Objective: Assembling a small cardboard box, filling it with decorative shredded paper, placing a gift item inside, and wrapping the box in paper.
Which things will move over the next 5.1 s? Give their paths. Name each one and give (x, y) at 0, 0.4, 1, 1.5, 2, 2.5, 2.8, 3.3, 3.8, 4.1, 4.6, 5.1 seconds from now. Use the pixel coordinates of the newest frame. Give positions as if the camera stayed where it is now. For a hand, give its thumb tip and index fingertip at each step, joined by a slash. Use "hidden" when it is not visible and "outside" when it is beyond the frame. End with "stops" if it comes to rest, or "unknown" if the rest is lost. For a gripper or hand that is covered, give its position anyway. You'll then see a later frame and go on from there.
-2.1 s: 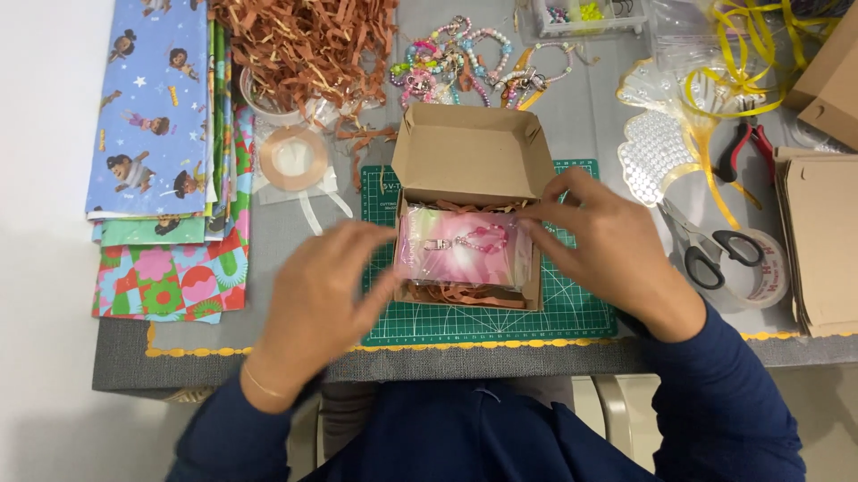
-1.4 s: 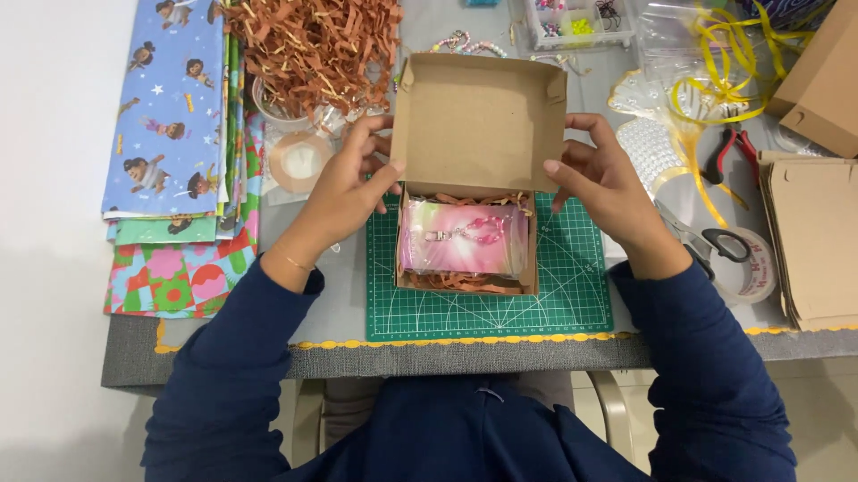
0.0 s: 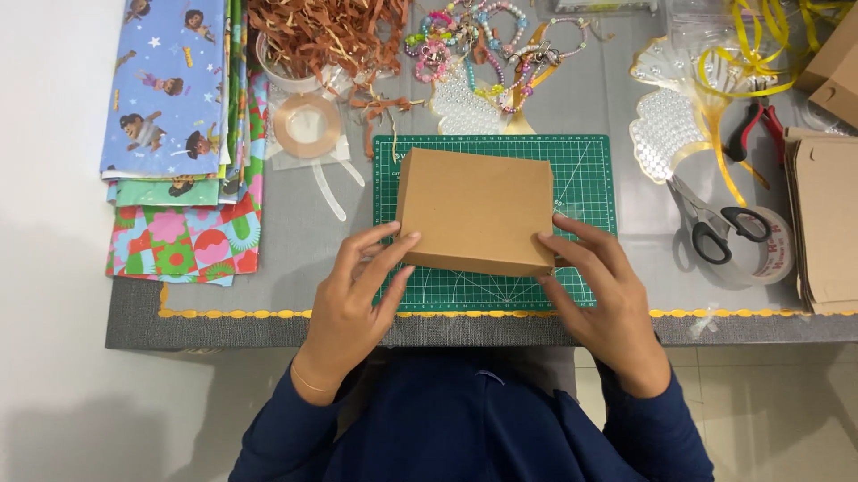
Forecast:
small brown cardboard box: (476, 212) (475, 208) (479, 212) (476, 209) (481, 190) (473, 191) (474, 204) (486, 217) (487, 210) (486, 207) (480, 203) (487, 190)
left hand: (403, 269)/(417, 234) (403, 264)/(414, 237) (410, 264)/(416, 242) (415, 260)/(416, 243) (419, 243)/(422, 230) (443, 281)/(398, 216) (439, 285)/(402, 227) (456, 297)/(409, 229) (461, 297)/(411, 222) (457, 298)/(410, 224) (444, 299)/(408, 227) (454, 324)/(418, 237)
right hand: (547, 271)/(542, 236) (546, 268)/(544, 240) (546, 269)/(549, 247) (527, 263)/(540, 249) (536, 238)/(538, 234) (521, 261)/(560, 204) (523, 265)/(557, 218) (524, 279)/(563, 233) (519, 279)/(565, 227) (507, 275)/(561, 224) (501, 255)/(503, 202) (505, 241)/(521, 184)

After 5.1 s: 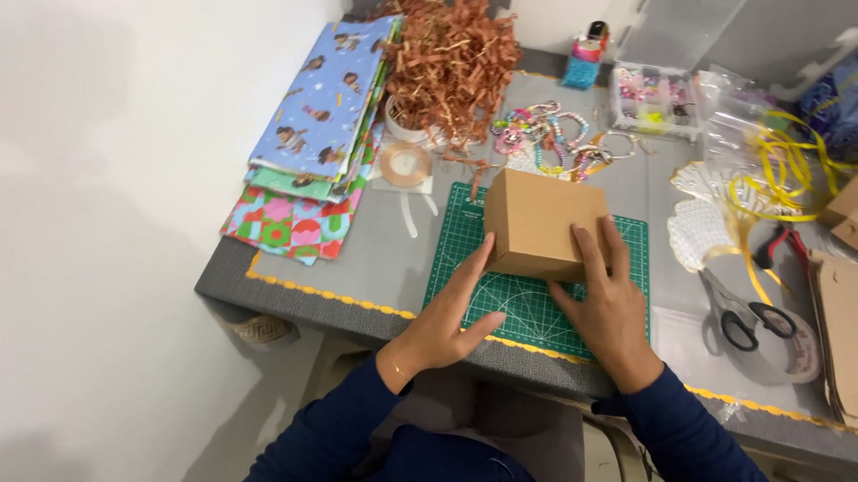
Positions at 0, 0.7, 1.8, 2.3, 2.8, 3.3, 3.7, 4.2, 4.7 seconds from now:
small brown cardboard box: (547, 225) (657, 160) (651, 163) (650, 162) (659, 162) stops
blue cartoon wrapping paper with white back: (323, 96) (325, 90) (321, 85) (324, 77) (324, 68) (318, 74) (283, 71) (214, 90) (446, 192)
left hand: (504, 319)/(490, 241) (357, 152)/(340, 129) (327, 149)/(318, 157) (293, 135)/(276, 152) (289, 118)/(292, 119) (288, 116)/(291, 120) (214, 77)/(226, 77) (44, 75)/(67, 83) (270, 229)/(270, 237)
right hand: (550, 279)/(575, 227) (653, 217)/(681, 164) (657, 221)/(686, 174) (651, 222)/(684, 175) (538, 200)/(545, 145) (333, 181)/(324, 174) (343, 189)/(335, 183) (364, 119)/(344, 127) (565, 169)/(611, 105)

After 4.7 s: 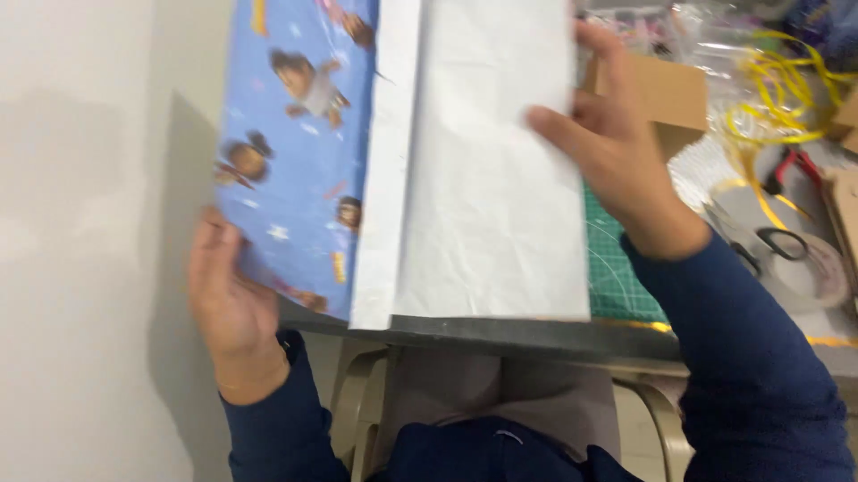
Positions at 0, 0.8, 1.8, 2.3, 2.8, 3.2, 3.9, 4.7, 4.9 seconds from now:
small brown cardboard box: (664, 100) (664, 100) (664, 100) (634, 105) (750, 77) (493, 179) (526, 220) stops
blue cartoon wrapping paper with white back: (409, 161) (532, 248) (432, 227) (455, 163) (464, 172) (472, 180) (472, 178) (517, 179) (518, 170)
left hand: (237, 228)/(239, 236) (458, 296)/(459, 253) (253, 251)/(257, 242) (292, 8)/(288, 8) unknown
right hand: (526, 114)/(563, 37) (631, 262)/(625, 241) (646, 176)/(685, 101) (660, 146)/(677, 59) (757, 112)/(809, 20) (524, 230)/(521, 147) (582, 322)/(567, 284) (611, 333)/(599, 324) (588, 307)/(594, 316)

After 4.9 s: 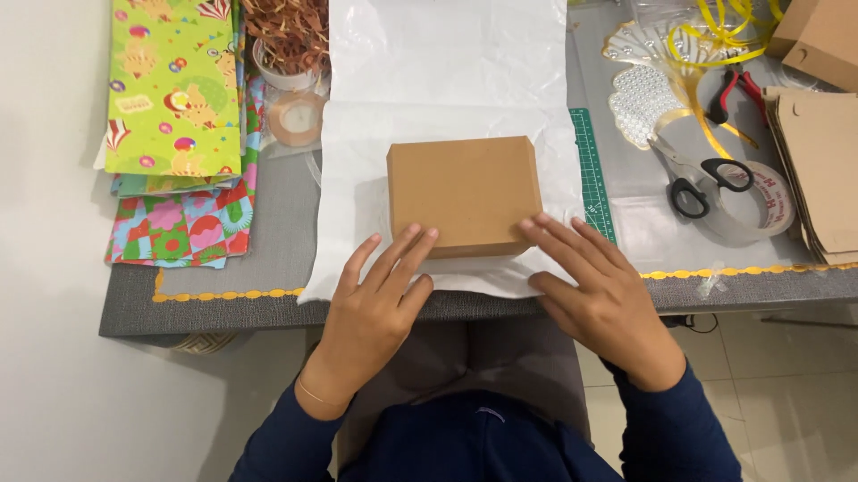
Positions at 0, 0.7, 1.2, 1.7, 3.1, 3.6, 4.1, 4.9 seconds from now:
blue cartoon wrapping paper with white back: (445, 131) (453, 109) (455, 111) (444, 123) (453, 123) (453, 122) (444, 159) (444, 159)
roll of clear tape with red-printed core: (749, 202) (749, 202) (749, 202) (749, 202) (749, 202) (749, 202) (764, 221) (686, 257)
left hand: (420, 268)/(415, 294) (426, 250)/(420, 246) (434, 240)/(420, 240) (423, 230)/(423, 202) (450, 247)/(466, 234) (475, 253)/(479, 245) (475, 423)/(495, 397) (438, 451)/(437, 439)
right hand: (537, 278)/(544, 287) (537, 233)/(540, 238) (555, 230)/(549, 233) (554, 212)/(570, 202) (519, 237)/(505, 226) (713, 233)/(729, 209) (769, 246)/(766, 224) (695, 307)/(694, 300)

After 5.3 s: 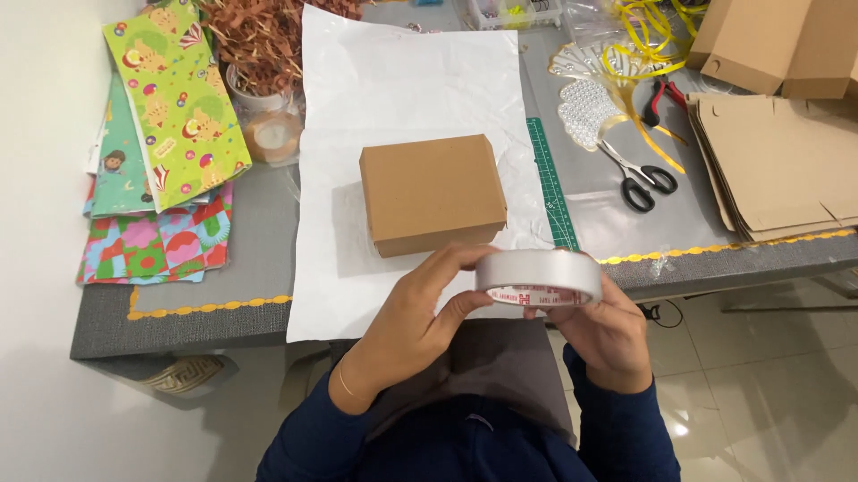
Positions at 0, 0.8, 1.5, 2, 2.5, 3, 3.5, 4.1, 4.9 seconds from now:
roll of clear tape with red-printed core: (538, 278) (496, 259) (504, 277) (506, 281) (462, 257) (465, 263) (467, 264) (471, 266) (480, 268)
left hand: (486, 292)/(496, 255) (480, 293)/(483, 268) (502, 352)/(496, 301) (488, 327)/(486, 313) (481, 305)/(470, 301) (480, 308)/(477, 307) (473, 300)/(489, 295) (482, 305)/(493, 301) (484, 307)/(503, 298)
right hand: (584, 299)/(560, 255) (543, 275)/(536, 252) (527, 294)/(516, 280) (545, 257)/(536, 251) (504, 300)/(493, 295) (517, 279)/(521, 271) (509, 297)/(515, 298) (511, 298)/(518, 297) (523, 295)/(533, 290)

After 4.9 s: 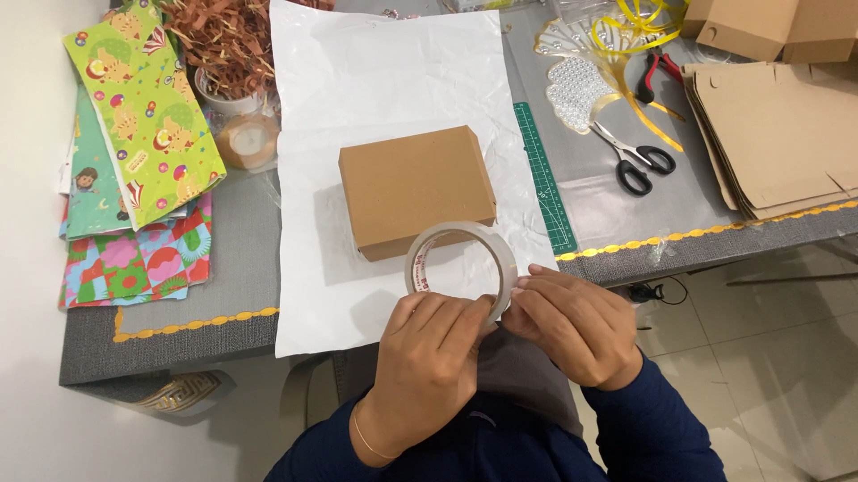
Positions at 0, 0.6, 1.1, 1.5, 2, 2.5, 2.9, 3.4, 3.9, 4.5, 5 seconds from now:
roll of clear tape with red-printed core: (461, 274) (468, 272) (515, 265) (549, 267) (563, 263) (558, 257) (566, 260) (582, 242) (575, 242) (577, 252) (576, 253)
black-handled scissors: (629, 157) (629, 157) (629, 157) (629, 157) (629, 157) (629, 157) (629, 157) (624, 157) (652, 227) (636, 231) (640, 230)
left hand: (468, 315)/(487, 304) (491, 313)/(492, 309) (543, 306)/(544, 243) (567, 290)/(583, 240) (582, 273)/(591, 236) (583, 275)/(574, 211) (587, 267)/(589, 219) (600, 250)/(596, 202) (585, 250)/(587, 213) (591, 257)/(593, 216) (589, 258)/(593, 219)
right hand: (507, 301)/(517, 295) (519, 284)/(525, 287) (582, 254)/(564, 262) (610, 246)/(589, 247) (687, 184)/(685, 174) (584, 237)/(585, 237) (595, 211)/(613, 194) (639, 182)/(644, 157) (682, 260)/(662, 214) (660, 255)/(644, 220) (661, 255)/(646, 222)

